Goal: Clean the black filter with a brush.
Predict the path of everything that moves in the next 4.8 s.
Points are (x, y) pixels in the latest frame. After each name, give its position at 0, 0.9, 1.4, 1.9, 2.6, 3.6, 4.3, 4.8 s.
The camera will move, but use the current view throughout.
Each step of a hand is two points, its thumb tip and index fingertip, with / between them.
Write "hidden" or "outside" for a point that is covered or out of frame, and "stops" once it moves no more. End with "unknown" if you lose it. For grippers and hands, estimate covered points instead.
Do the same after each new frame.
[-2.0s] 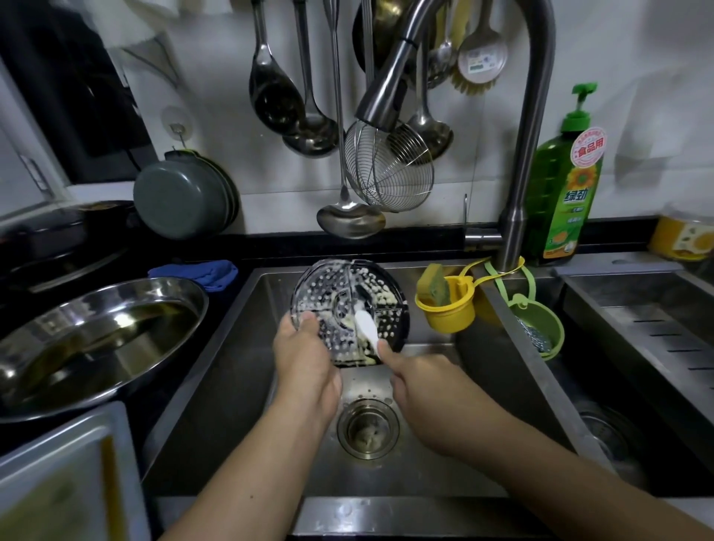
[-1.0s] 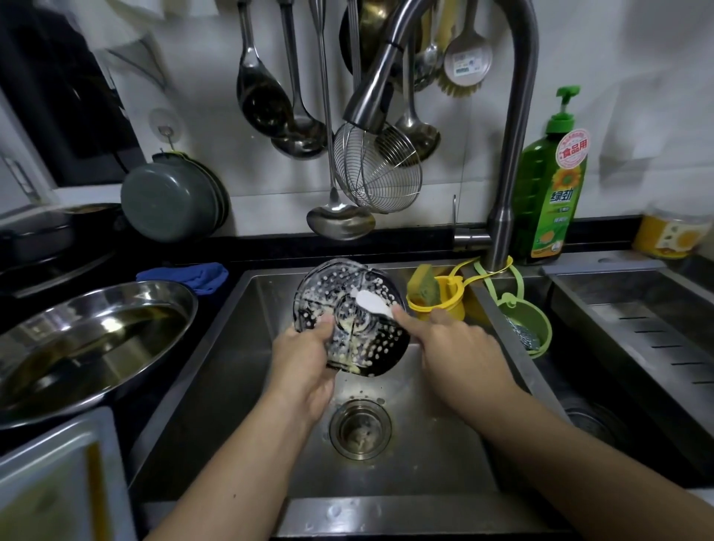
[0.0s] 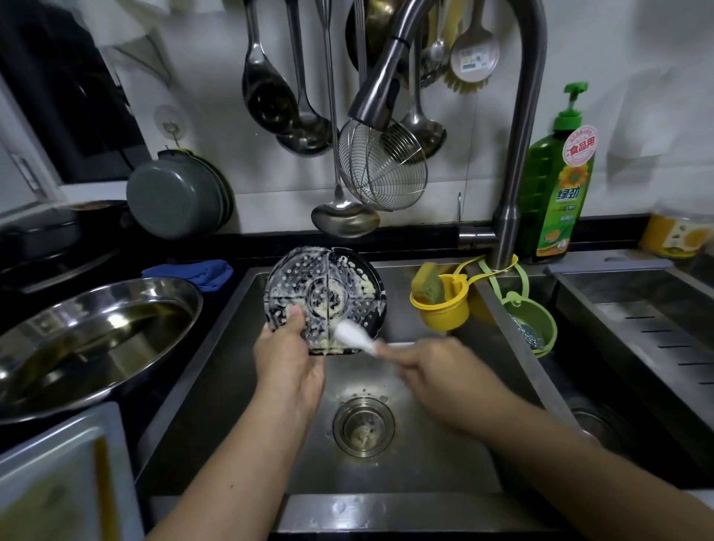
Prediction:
round black perforated filter: (325, 300) (329, 299) (368, 316) (366, 320) (365, 329) (356, 323) (317, 311) (344, 316)
small white brush: (368, 345) (402, 315) (415, 289) (424, 297) (428, 296) (386, 334) (395, 327) (400, 309)
left hand: (308, 308)/(301, 304) (305, 306)/(305, 299) (334, 307)/(342, 302) (333, 312)/(340, 306) (331, 317)/(336, 308) (317, 315)/(325, 304) (280, 320)/(284, 305) (305, 316)/(300, 305)
right hand: (396, 360)/(368, 336) (424, 333)/(400, 309) (436, 310)/(420, 281) (452, 312)/(429, 288) (448, 318)/(433, 295) (407, 346)/(386, 325) (416, 344)/(395, 322) (422, 332)/(402, 307)

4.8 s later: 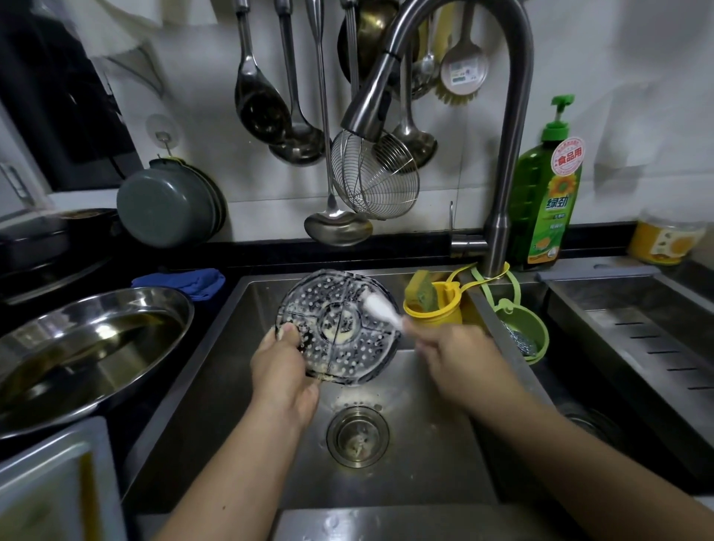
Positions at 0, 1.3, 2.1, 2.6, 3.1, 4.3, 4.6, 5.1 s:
round black perforated filter: (338, 326) (320, 319) (316, 314) (354, 323) (385, 340) (306, 329) (138, 349) outside
small white brush: (394, 319) (421, 304) (370, 339) (370, 329) (379, 308) (401, 347) (383, 356) outside
left hand: (298, 327)/(293, 315) (274, 319)/(283, 306) (273, 324)/(280, 310) (313, 316)/(326, 307) (367, 353)/(377, 330) (267, 334)/(274, 317) (53, 378)/(77, 344) outside
right hand: (416, 341)/(396, 317) (437, 324)/(422, 300) (391, 359)/(369, 333) (391, 348)/(369, 320) (402, 331)/(382, 300) (418, 368)/(401, 344) (399, 382)/(377, 355) outside

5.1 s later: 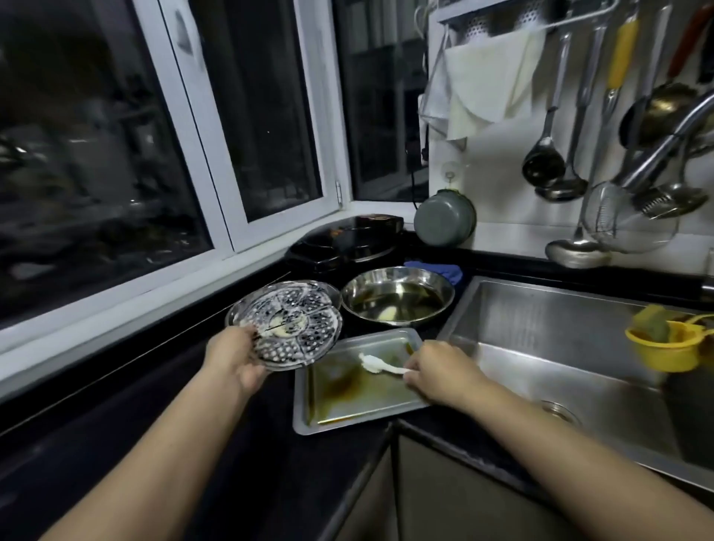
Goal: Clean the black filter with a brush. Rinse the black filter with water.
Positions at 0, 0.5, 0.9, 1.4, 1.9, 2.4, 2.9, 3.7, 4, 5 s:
round black perforated filter: (289, 325) (330, 318) (520, 315) (555, 340) (551, 345) (540, 345) (552, 356) (560, 382) stops
small white brush: (390, 368) (377, 380) stops
metal faucet lever: (708, 270) (708, 270) (708, 270) (706, 262) (689, 262) (691, 274) stops
pull-out faucet spray head: (644, 170) (644, 170) (644, 170) (644, 170) (644, 170) (637, 174) (612, 309) (599, 305) (616, 308) (617, 307)
left hand: (259, 335)/(269, 320) (302, 324)/(315, 316) (485, 311)/(494, 304) (524, 321)/(540, 320) (518, 327)/(537, 328) (516, 333)/(525, 331) (528, 346)/(539, 338) (543, 349)/(551, 354) (544, 346)/(554, 351) (542, 351)/(552, 359)
right hand: (403, 374)/(404, 374) (401, 402)/(411, 335) (617, 325)/(628, 308) (685, 291)/(700, 278) (677, 258)/(688, 242) (644, 146)/(645, 158) (604, 293)/(619, 297) (586, 295)/(591, 302) (593, 296)/(597, 291) (604, 311)/(602, 300)

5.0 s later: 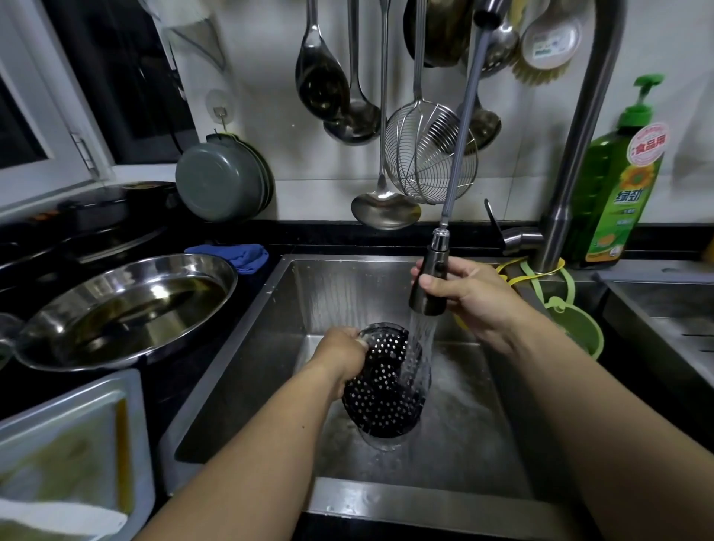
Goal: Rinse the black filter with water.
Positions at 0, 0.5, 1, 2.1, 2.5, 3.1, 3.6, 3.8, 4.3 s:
round black perforated filter: (386, 379) (392, 384) (393, 393) (397, 381) (387, 360) (391, 394) (387, 391) stops
pull-out faucet spray head: (432, 276) (394, 273) (413, 274) (393, 271) (406, 273) (399, 271) (409, 271) (421, 271) (426, 273)
left hand: (365, 343)/(375, 351) (374, 351)/(381, 356) (376, 353)/(388, 354) (367, 344)/(385, 335) (347, 346)/(362, 334) (371, 358)/(388, 357) (377, 347)/(392, 344) (370, 342)/(384, 337) (373, 343)/(385, 335)
right hand: (418, 285)/(415, 268) (378, 287)/(386, 269) (391, 288)/(408, 263) (371, 290)/(392, 265) (385, 291)/(403, 267) (379, 283)/(400, 262) (390, 283)/(406, 267) (410, 288)/(412, 267) (411, 298)/(413, 271)

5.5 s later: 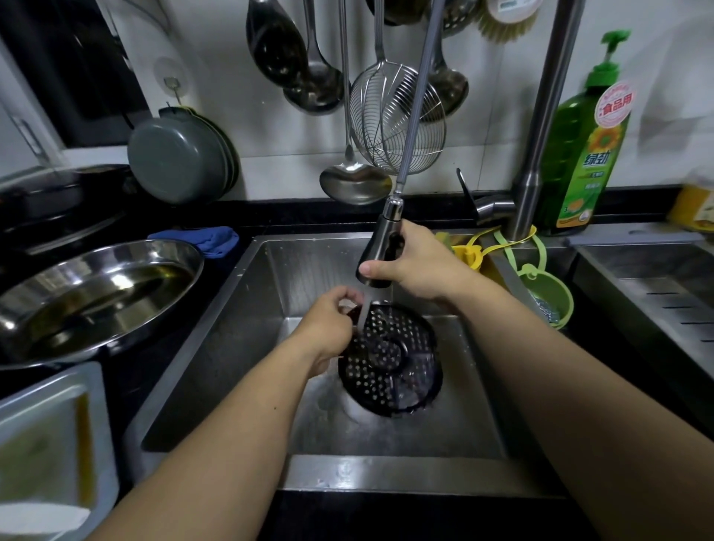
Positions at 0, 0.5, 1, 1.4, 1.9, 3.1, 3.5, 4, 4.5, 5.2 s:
round black perforated filter: (388, 357) (384, 372) (395, 355) (391, 379) (381, 376) (391, 353) (389, 344) (395, 320) (390, 351) (385, 363)
pull-out faucet spray head: (383, 247) (380, 246) (385, 248) (378, 250) (382, 249) (397, 246) (412, 246) (431, 243) (390, 247) (386, 249)
left hand: (350, 325)/(369, 305) (354, 334)/(361, 333) (355, 347)/(376, 337) (367, 328)/(374, 331) (373, 323)/(371, 333) (349, 330)/(372, 317) (360, 340)/(373, 324) (348, 303)/(357, 307) (366, 323)/(370, 317) (371, 312)/(368, 316)
right hand: (358, 269)/(377, 245) (352, 272)/(371, 244) (359, 271)/(377, 249) (353, 270)/(370, 249) (357, 272)/(377, 249) (370, 271)/(391, 248) (392, 270)/(403, 244) (410, 267)/(426, 244) (369, 273)/(385, 245) (363, 272)/(380, 246)

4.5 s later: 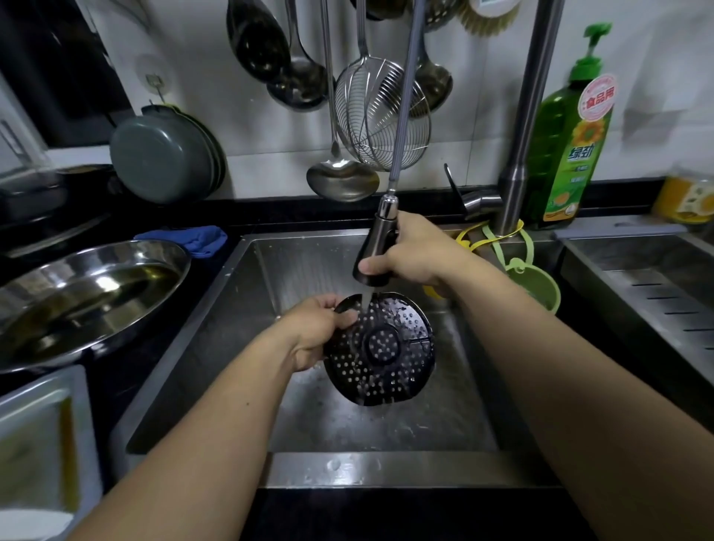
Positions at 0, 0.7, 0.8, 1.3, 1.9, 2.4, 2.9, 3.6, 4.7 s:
round black perforated filter: (379, 347) (374, 360) (380, 349) (373, 343) (369, 356) (370, 352) (376, 345) (382, 334) (369, 316)
pull-out faucet spray head: (377, 243) (373, 245) (365, 245) (359, 245) (356, 246) (383, 243) (391, 242) (378, 244) (411, 244)
left hand: (356, 320)/(359, 313) (360, 308)/(357, 313) (357, 327)/(362, 313) (370, 294)/(360, 309) (360, 289)/(360, 313) (364, 318)/(348, 301) (367, 320)/(370, 306) (357, 330)/(367, 304) (330, 316)/(341, 301)
right hand: (357, 270)/(373, 241) (351, 268)/(367, 242) (342, 271)/(360, 242) (337, 270)/(353, 242) (330, 267)/(347, 236) (360, 266)/(375, 238) (366, 262)/(383, 239) (352, 267)/(372, 243) (395, 269)/(399, 244)

